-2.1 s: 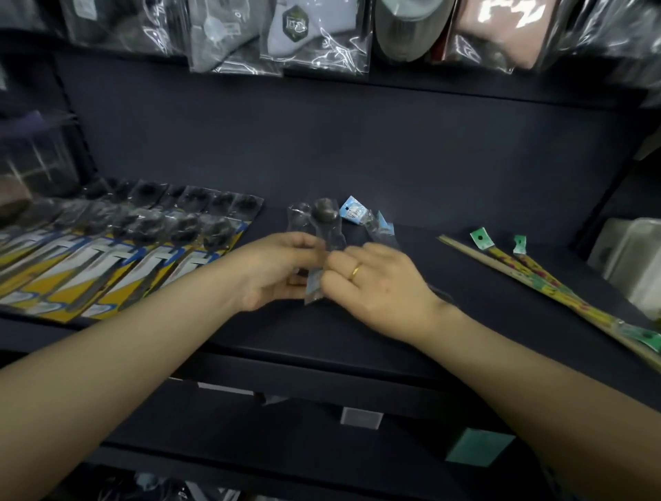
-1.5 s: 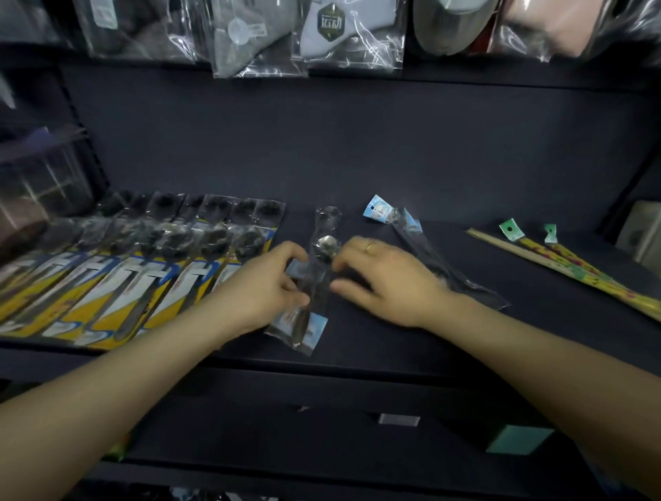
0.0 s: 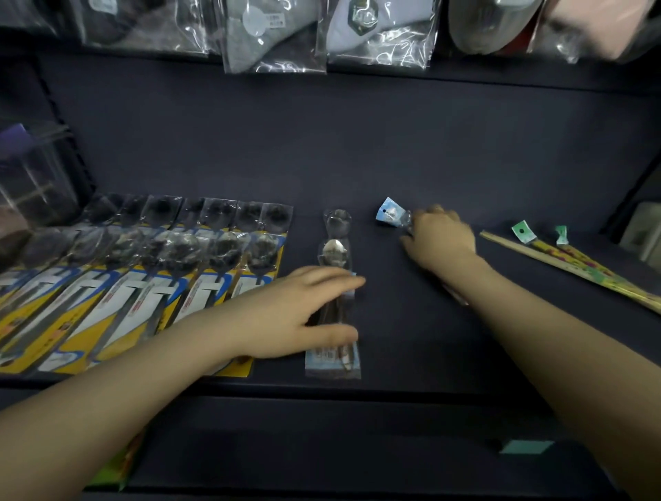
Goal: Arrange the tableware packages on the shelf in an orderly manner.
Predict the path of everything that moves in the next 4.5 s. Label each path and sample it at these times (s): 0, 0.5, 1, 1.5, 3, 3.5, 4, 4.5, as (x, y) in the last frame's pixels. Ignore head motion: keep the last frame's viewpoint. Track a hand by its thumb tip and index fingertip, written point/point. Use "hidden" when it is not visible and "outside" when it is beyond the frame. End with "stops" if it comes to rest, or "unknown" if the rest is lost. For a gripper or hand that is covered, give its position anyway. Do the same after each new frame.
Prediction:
spoon in clear wrapper with blue label: (426, 245) (439, 200) (450, 202) (383, 224) (376, 239) (370, 251) (384, 251) (384, 251)
spoon in clear wrapper with blue label: (472, 266) (472, 266) (472, 266) (472, 266) (472, 266) (472, 266) (477, 265) (519, 239)
left hand: (357, 333)/(373, 273) (394, 221)/(402, 242) (400, 186)/(419, 197) (368, 178)/(359, 182) (351, 276)/(352, 256) (353, 291)/(360, 255) (372, 256)/(373, 237) (491, 243)/(479, 259)
right hand: (407, 235)/(419, 223) (436, 192)/(441, 191) (426, 206)/(435, 202) (439, 240)/(421, 246) (391, 269)/(383, 262) (360, 273)/(365, 240) (464, 258)/(472, 252) (474, 225)/(488, 226)

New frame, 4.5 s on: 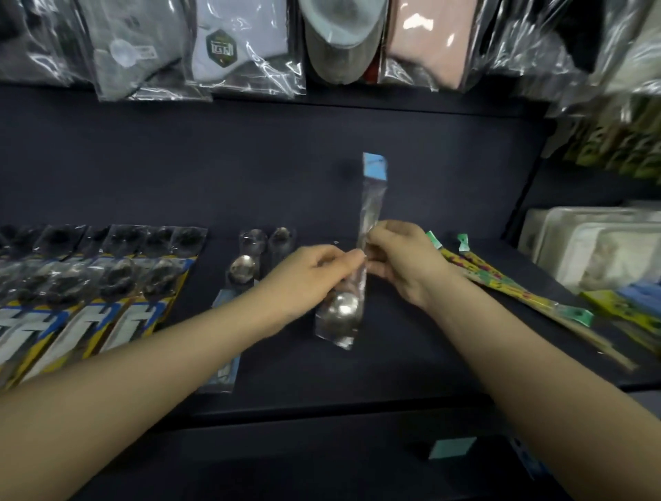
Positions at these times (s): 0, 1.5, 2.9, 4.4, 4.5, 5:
spoon in clear wrapper with blue label: (362, 251) (315, 303) (285, 278) (265, 319) (264, 318) (275, 301)
left hand: (363, 255)/(361, 271) (294, 312)/(267, 318) (289, 238)/(273, 239) (228, 381)/(250, 312) (227, 379)/(249, 309) (301, 321)/(312, 292)
right hand: (361, 239)/(366, 239) (429, 288)/(411, 303) (307, 323)/(307, 302) (242, 352)/(258, 291) (234, 372)/(252, 298) (400, 281)/(405, 252)

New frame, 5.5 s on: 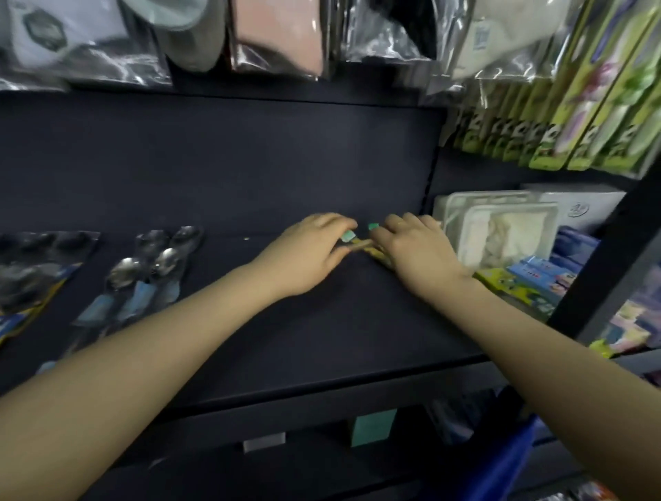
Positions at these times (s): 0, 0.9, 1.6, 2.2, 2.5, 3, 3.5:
chopstick pack with green tag: (362, 245) (339, 301) (317, 301) (365, 283) (380, 286) (397, 286) (395, 280)
chopstick pack with green tag: (384, 258) (407, 289) (385, 281) (385, 281) (389, 283) (410, 281) (405, 272)
chopstick pack with green tag: (398, 258) (398, 258) (436, 287) (416, 291) (418, 283) (445, 278) (435, 272)
left hand: (351, 246)/(358, 223) (348, 268)/(349, 266) (333, 323)/(328, 261) (383, 302)/(362, 254) (398, 303)/(379, 253) (419, 309)/(405, 260) (416, 298)/(402, 255)
right hand: (380, 244)/(382, 240) (387, 278)/(401, 274) (409, 260)/(398, 239) (393, 271)/(407, 261) (393, 253)/(398, 257) (436, 332)/(408, 279) (425, 307)/(410, 272)

